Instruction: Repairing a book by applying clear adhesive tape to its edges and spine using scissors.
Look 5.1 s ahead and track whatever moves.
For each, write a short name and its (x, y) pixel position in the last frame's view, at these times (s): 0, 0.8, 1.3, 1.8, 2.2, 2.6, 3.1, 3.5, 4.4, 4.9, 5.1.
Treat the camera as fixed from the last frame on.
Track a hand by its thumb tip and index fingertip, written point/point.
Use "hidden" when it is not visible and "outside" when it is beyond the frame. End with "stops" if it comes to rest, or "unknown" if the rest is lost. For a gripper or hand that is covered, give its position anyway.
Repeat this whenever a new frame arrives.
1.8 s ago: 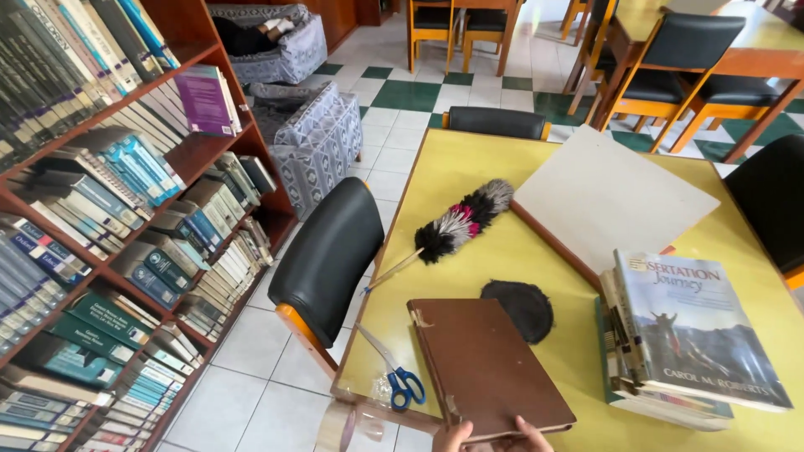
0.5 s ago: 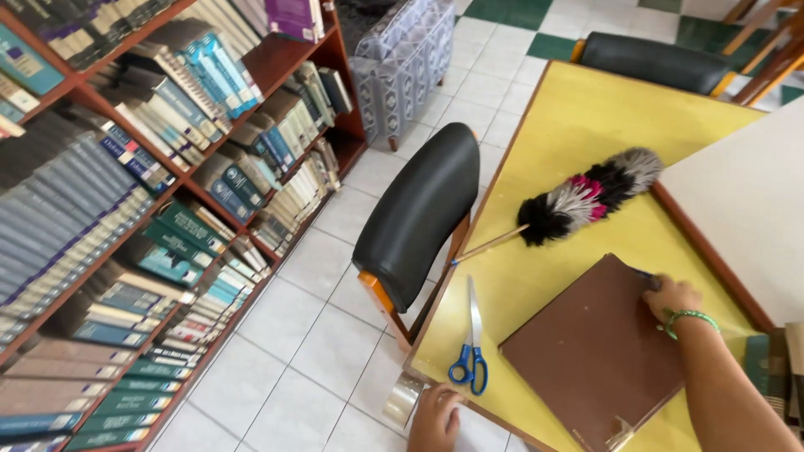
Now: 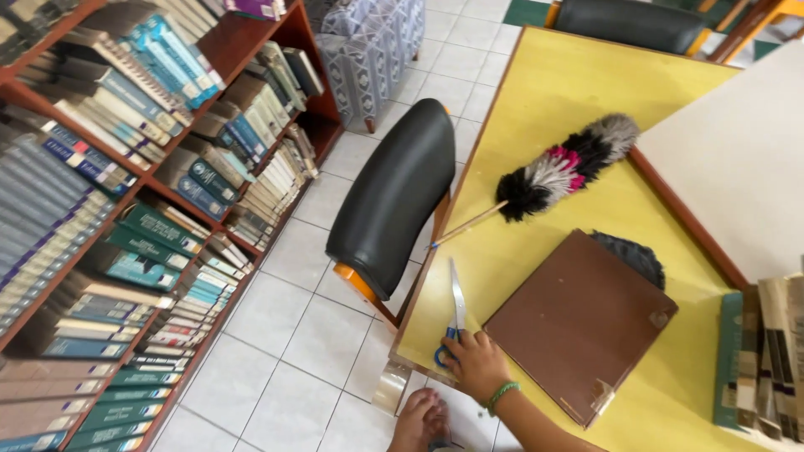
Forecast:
blue-handled scissors: (456, 324) (510, 382) (524, 443) (502, 425) (502, 423) (503, 442) (455, 342) (463, 343) stops
left hand: (433, 393)/(434, 390) (420, 397)/(428, 401) (425, 398)/(430, 399) (423, 401)/(429, 403) (426, 401)/(430, 402) (422, 421)/(421, 419) (424, 409)/(429, 402) (538, 438)/(540, 419) (600, 398)/(599, 394) (594, 395)/(591, 392) (592, 397)/(589, 392)
right hand: (444, 358)/(443, 339) (536, 425)/(543, 413) outside (522, 446)/(528, 451) (521, 441)/(527, 444) outside (471, 396)/(467, 366) (554, 437)/(555, 431) (602, 408)/(606, 396) (589, 405)/(600, 403) (591, 407)/(602, 405)

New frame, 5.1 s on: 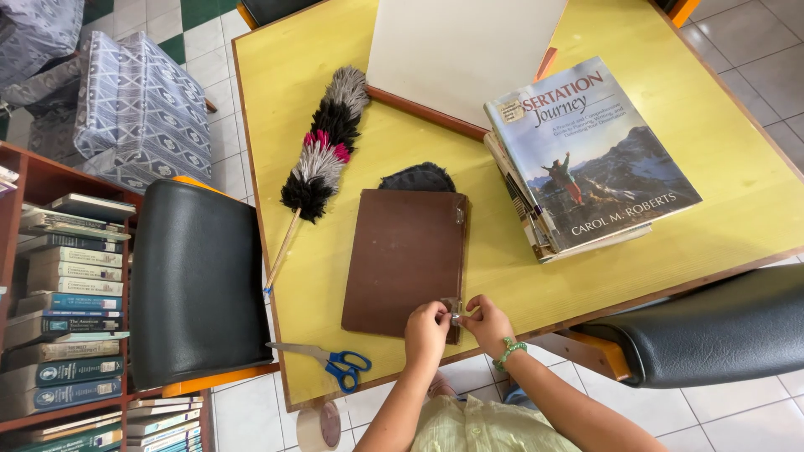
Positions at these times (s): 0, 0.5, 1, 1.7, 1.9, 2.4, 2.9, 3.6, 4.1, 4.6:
left hand: (449, 317)/(444, 315) (438, 323)/(447, 310) (444, 324)/(452, 314) (454, 339)/(460, 317) (448, 335)/(457, 327) (442, 339)/(458, 332) (439, 343)/(451, 337) (436, 345)/(447, 339) stops
right hand: (459, 322)/(468, 312) (464, 317)/(472, 314) (472, 318)/(475, 317) (476, 330)/(462, 311) (469, 324)/(463, 322) (464, 322)/(465, 323) (456, 321)/(456, 320) (452, 325)/(452, 328) stops

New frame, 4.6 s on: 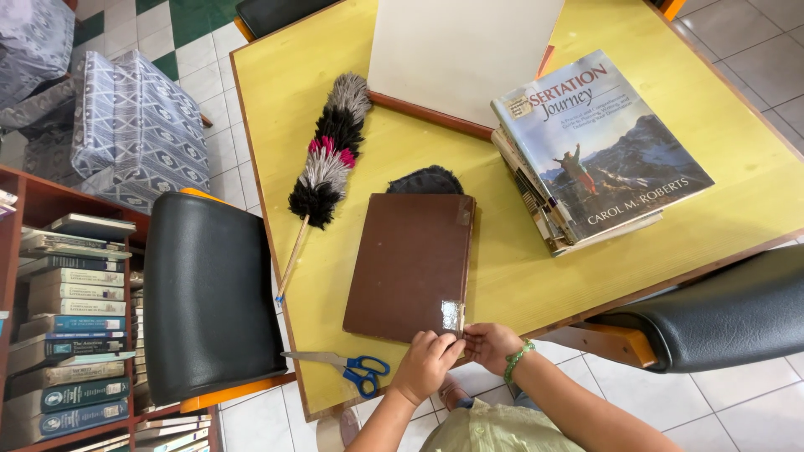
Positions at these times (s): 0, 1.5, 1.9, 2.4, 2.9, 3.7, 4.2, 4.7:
blue-handled scissors: (347, 364) (347, 364) (342, 365) (409, 365) (440, 378) (423, 392) (338, 352) (338, 352)
left hand: (451, 346)/(462, 339) (458, 389)/(444, 406) (362, 425)/(372, 412) (363, 415)/(368, 410) (362, 417)/(359, 414) (369, 441)/(373, 436) (366, 431)/(366, 424) (440, 376)/(433, 361)
right hand: (465, 328)/(467, 331) (428, 358)/(418, 356) (367, 384)/(376, 369) (434, 389)/(432, 386) (458, 379)/(472, 379) (441, 404)/(448, 400) (365, 402)/(349, 399) (477, 354)/(475, 355)

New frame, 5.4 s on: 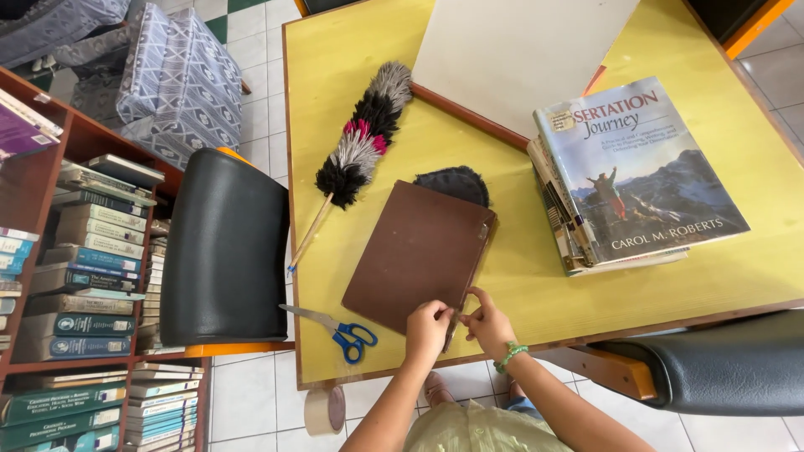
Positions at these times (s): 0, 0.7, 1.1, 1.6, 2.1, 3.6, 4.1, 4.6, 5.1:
brown hardcover book: (421, 261) (421, 261) (421, 261) (421, 261) (425, 280) (432, 277) (426, 276) (410, 272) (399, 272)
left hand: (452, 310)/(449, 311) (450, 315)/(444, 315) (448, 315)/(441, 308) (452, 345)/(444, 319) (458, 383)/(455, 345) (446, 370)/(431, 339) (432, 371)/(399, 321) (398, 364)/(383, 315) (398, 357)/(370, 316)
right hand: (465, 319)/(467, 295) (459, 319)/(471, 309) (463, 320)/(471, 311) (463, 319)/(465, 311) (480, 329)/(476, 329) (450, 320)/(462, 314) (431, 323)/(435, 315) (411, 317)/(412, 311) (431, 328)/(429, 334)

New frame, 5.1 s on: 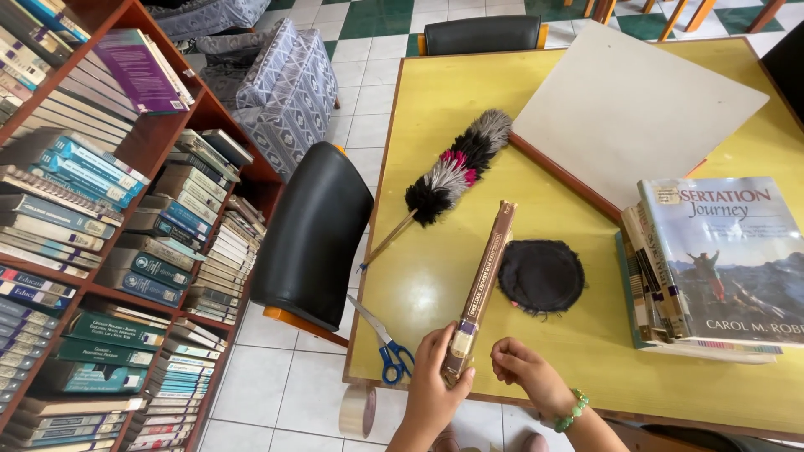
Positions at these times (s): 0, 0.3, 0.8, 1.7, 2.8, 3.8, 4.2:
brown hardcover book: (481, 293) (463, 294) (514, 303) stops
blue-handled scissors: (387, 343) (387, 343) (387, 343) (413, 340) (444, 437) outside outside
roll of clear tape: (358, 409) (358, 409) (358, 409) (357, 414) outside outside outside
left hand: (470, 369)/(453, 323) (447, 348)/(433, 321) (498, 382)/(499, 416) (346, 418)/(335, 410) (347, 438)/(351, 432) outside outside
right hand: (497, 355)/(495, 360) (500, 379)/(494, 393) (531, 387)/(533, 400) (418, 370)/(427, 357) (454, 444)/(457, 448) outside outside

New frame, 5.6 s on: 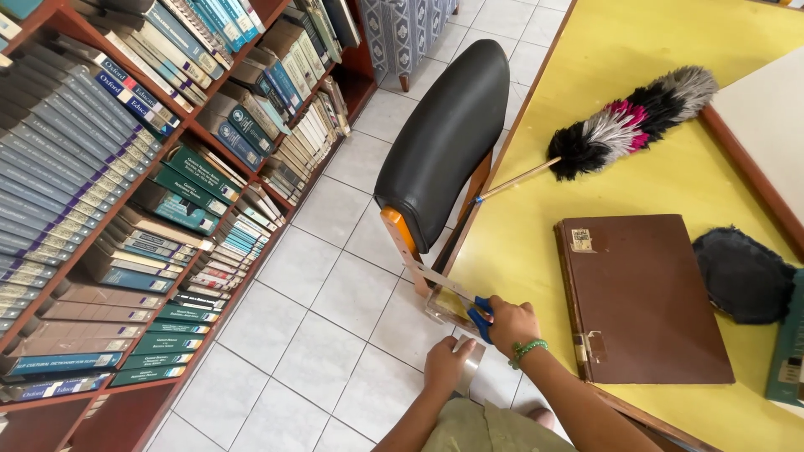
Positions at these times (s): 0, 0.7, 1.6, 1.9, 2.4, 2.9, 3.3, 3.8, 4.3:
blue-handled scissors: (467, 301) (501, 307) (543, 380) (533, 386) (512, 401) (496, 398) (479, 389) (483, 391) (481, 306)
left hand: (472, 338)/(458, 343) (430, 332)/(426, 324) (422, 321)/(421, 321) (426, 334)/(423, 317) (418, 352)/(421, 336) (416, 361)/(409, 334) (405, 360)/(404, 343) (406, 369)/(401, 354) (400, 376)/(394, 363)
right hand: (483, 317)/(489, 317) (490, 335)/(503, 333) (535, 412)/(552, 406) (546, 410)/(543, 411) (526, 426)/(526, 420) (505, 418)/(514, 422) (482, 410)/(501, 413) (489, 416)/(500, 410) (505, 338)/(507, 318)

